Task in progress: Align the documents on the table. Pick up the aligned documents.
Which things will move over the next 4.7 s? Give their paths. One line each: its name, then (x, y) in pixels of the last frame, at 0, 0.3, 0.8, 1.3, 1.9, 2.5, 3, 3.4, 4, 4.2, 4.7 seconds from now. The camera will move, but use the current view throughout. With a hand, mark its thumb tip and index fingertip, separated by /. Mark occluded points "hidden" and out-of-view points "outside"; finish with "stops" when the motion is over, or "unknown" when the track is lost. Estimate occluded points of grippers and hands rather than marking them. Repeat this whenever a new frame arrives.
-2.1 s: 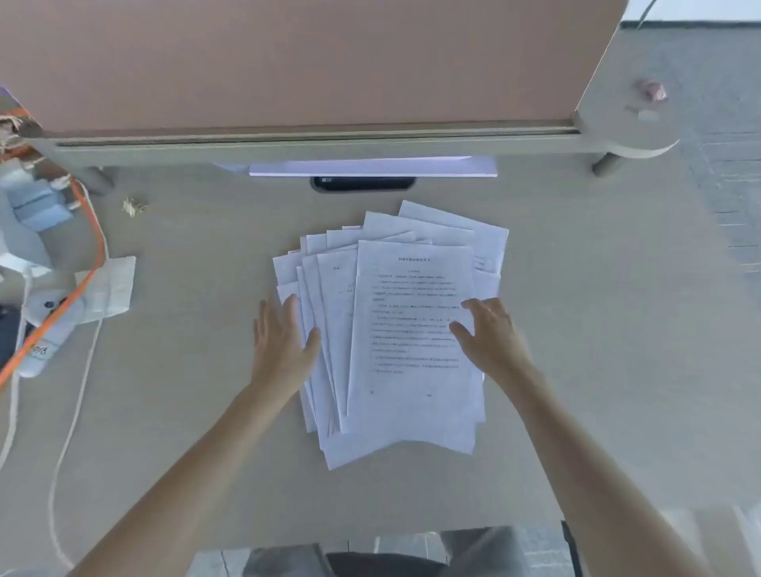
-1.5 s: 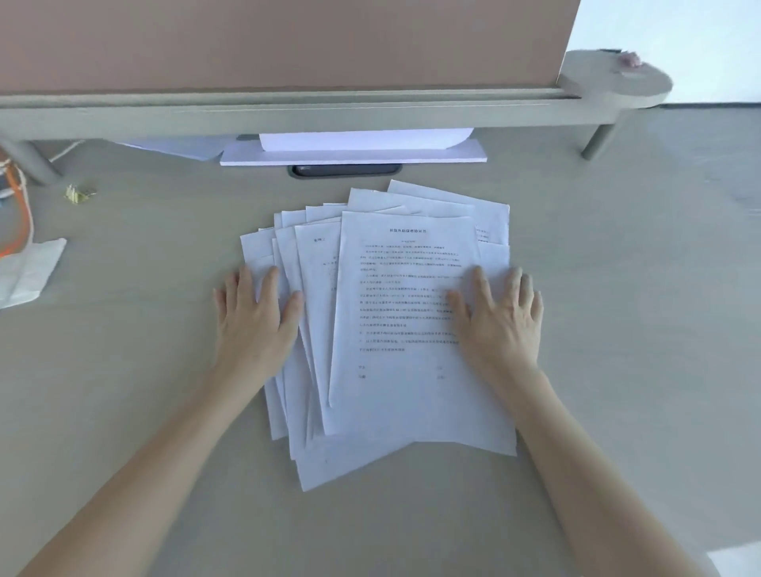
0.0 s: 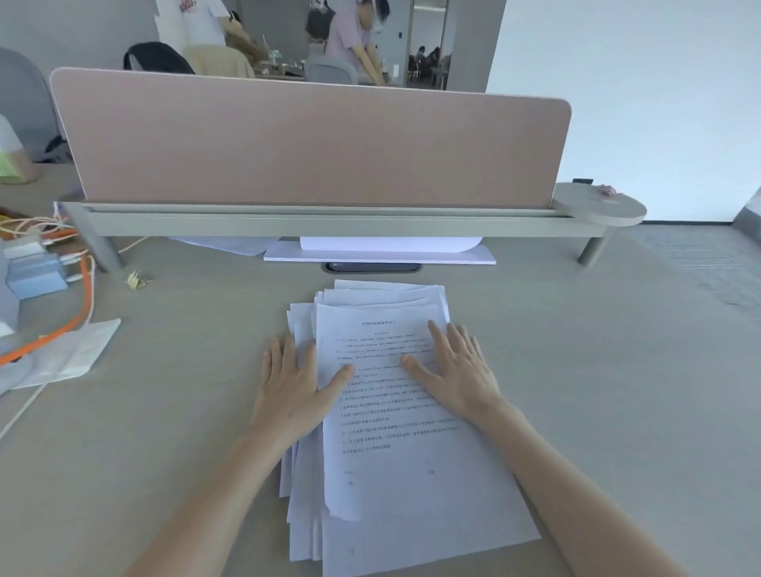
stack of printed white documents: (386, 410) (387, 408) (387, 419) (393, 420) (397, 397) (409, 209) (405, 330) (420, 328) (425, 343) (424, 338) (419, 325)
left hand: (347, 364)/(318, 349) (320, 360)/(297, 353) (306, 368)/(309, 352) (300, 377)/(317, 379) (347, 356)/(338, 326) (317, 231)/(314, 191) (334, 282)/(326, 259) (331, 296)/(339, 262) (341, 300)/(348, 259) (365, 322)/(370, 303) (360, 295)/(362, 286)
right hand: (406, 354)/(433, 317) (438, 351)/(460, 341) (438, 368)/(452, 351) (469, 383)/(453, 370) (454, 370)/(452, 360) (499, 252)/(499, 221) (502, 232)/(530, 185) (508, 199)/(533, 105) (512, 244)/(585, 166) (486, 301)/(500, 272) (513, 274)/(519, 253)

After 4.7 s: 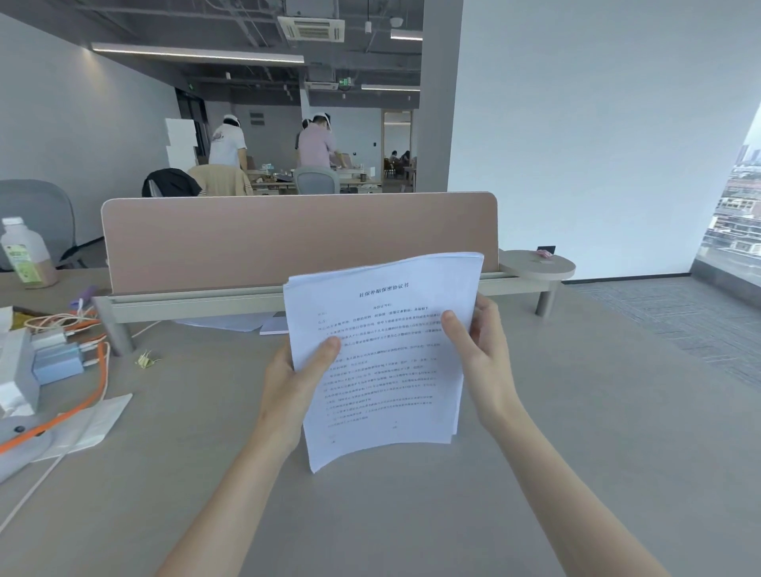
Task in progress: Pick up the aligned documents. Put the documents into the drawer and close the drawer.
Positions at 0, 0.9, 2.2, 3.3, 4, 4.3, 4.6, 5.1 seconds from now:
stack of printed white documents: (383, 357) (390, 344) (477, 371) outside outside outside outside outside
left hand: (338, 340)/(339, 333) (354, 358)/(352, 359) (439, 349)/(453, 358) outside outside outside outside outside
right hand: (446, 313)/(453, 300) (438, 345)/(434, 335) (542, 385)/(530, 376) outside outside outside outside outside

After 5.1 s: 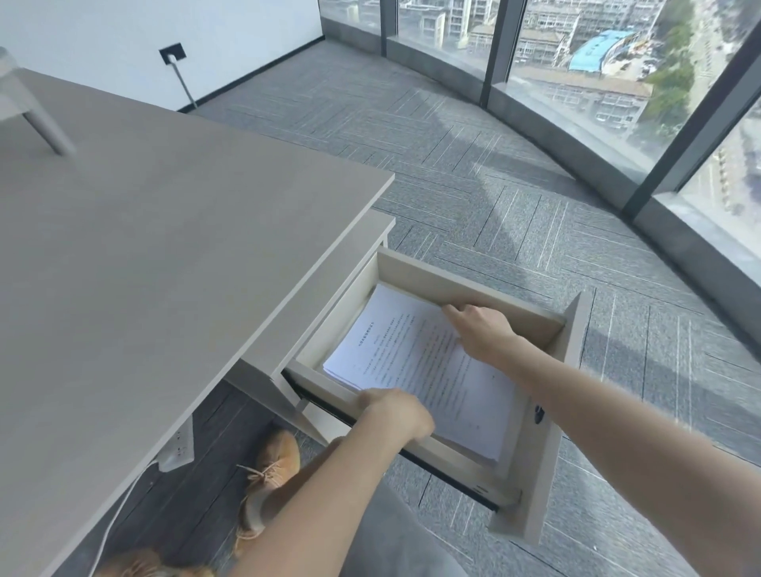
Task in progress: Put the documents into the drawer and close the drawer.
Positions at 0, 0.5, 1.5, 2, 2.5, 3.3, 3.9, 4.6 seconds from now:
stack of printed white documents: (426, 369) (431, 371) (388, 351) (388, 351) (388, 351) (388, 351) hidden hidden
light gray cabinet drawer: (434, 383) (434, 383) (428, 375) (388, 363) (369, 355) (347, 333) (335, 324) (336, 317)
left hand: (414, 413)/(399, 411) (405, 379)/(393, 386) (320, 282)/(321, 222) stops
right hand: (471, 330)/(454, 312) (479, 329)/(469, 321) (551, 408)/(557, 359) (484, 395)/(495, 327) (436, 374)/(450, 311) (362, 354)/(396, 285) (324, 336)/(361, 273) (321, 333)/(363, 273)

